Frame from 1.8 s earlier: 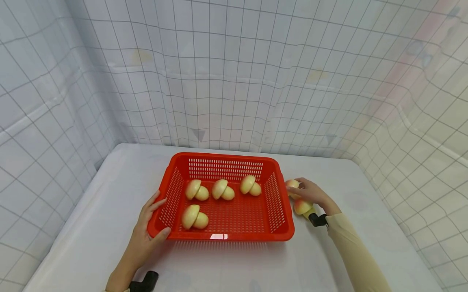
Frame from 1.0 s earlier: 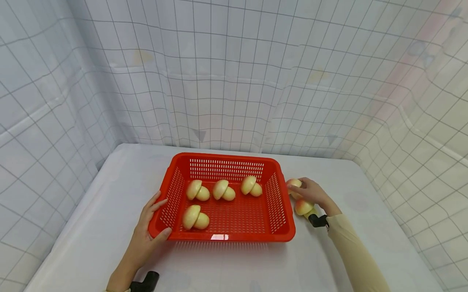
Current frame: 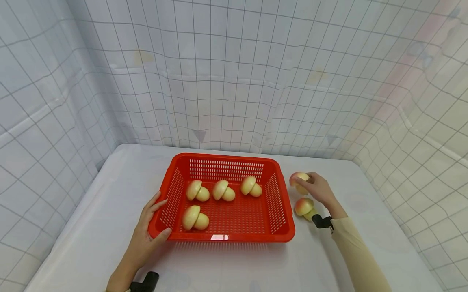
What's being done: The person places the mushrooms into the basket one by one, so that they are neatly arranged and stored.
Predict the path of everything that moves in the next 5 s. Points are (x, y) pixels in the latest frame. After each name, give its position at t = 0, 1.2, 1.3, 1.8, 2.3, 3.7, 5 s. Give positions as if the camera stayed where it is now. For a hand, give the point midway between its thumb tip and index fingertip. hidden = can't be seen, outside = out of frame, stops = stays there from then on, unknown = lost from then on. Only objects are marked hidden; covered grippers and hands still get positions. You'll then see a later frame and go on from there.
yellow toy mushroom with pink-tipped cap: (301, 182) (296, 173) (294, 173) (282, 176) (271, 183) (239, 194) (225, 209)
right hand: (292, 177) (286, 170) (284, 170) (272, 175) (260, 183) (228, 195) (212, 210)

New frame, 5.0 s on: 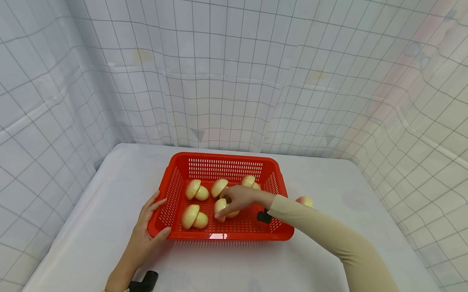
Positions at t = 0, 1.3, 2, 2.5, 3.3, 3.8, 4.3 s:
right hand: (212, 209) (212, 210) (211, 210) (211, 209) (225, 199) (254, 170) (288, 162)

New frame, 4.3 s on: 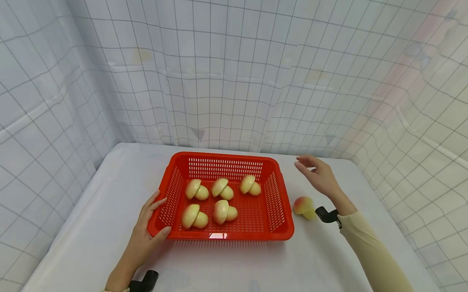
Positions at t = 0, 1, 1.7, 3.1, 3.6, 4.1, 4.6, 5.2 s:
right hand: (288, 162) (294, 186) (293, 196) (292, 202) stops

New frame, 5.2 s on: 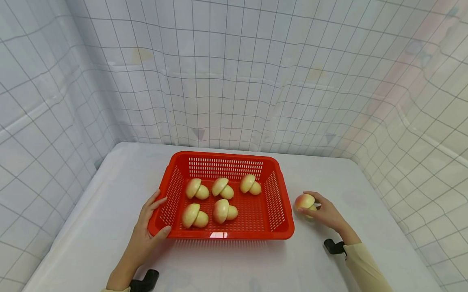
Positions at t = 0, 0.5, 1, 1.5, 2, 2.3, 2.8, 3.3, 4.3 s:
yellow toy mushroom with pink-tipped cap: (306, 204) (308, 202) (307, 197) (305, 193) (303, 190) (299, 188) (291, 183) (281, 183) (268, 185)
right hand: (293, 201) (295, 198) (295, 193) (293, 190) (292, 187) (287, 186) (280, 183) (270, 183) (256, 188)

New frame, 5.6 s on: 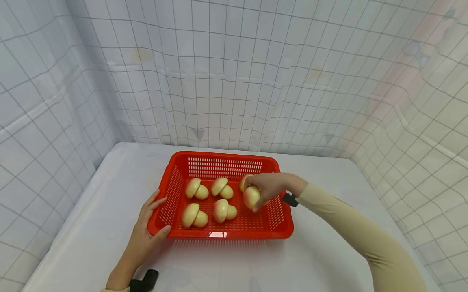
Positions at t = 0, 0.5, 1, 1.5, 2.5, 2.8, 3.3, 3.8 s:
yellow toy mushroom with pink-tipped cap: (254, 198) (255, 202) (256, 206) (254, 209) (254, 211) stops
right hand: (242, 201) (243, 205) (244, 210) (242, 213) stops

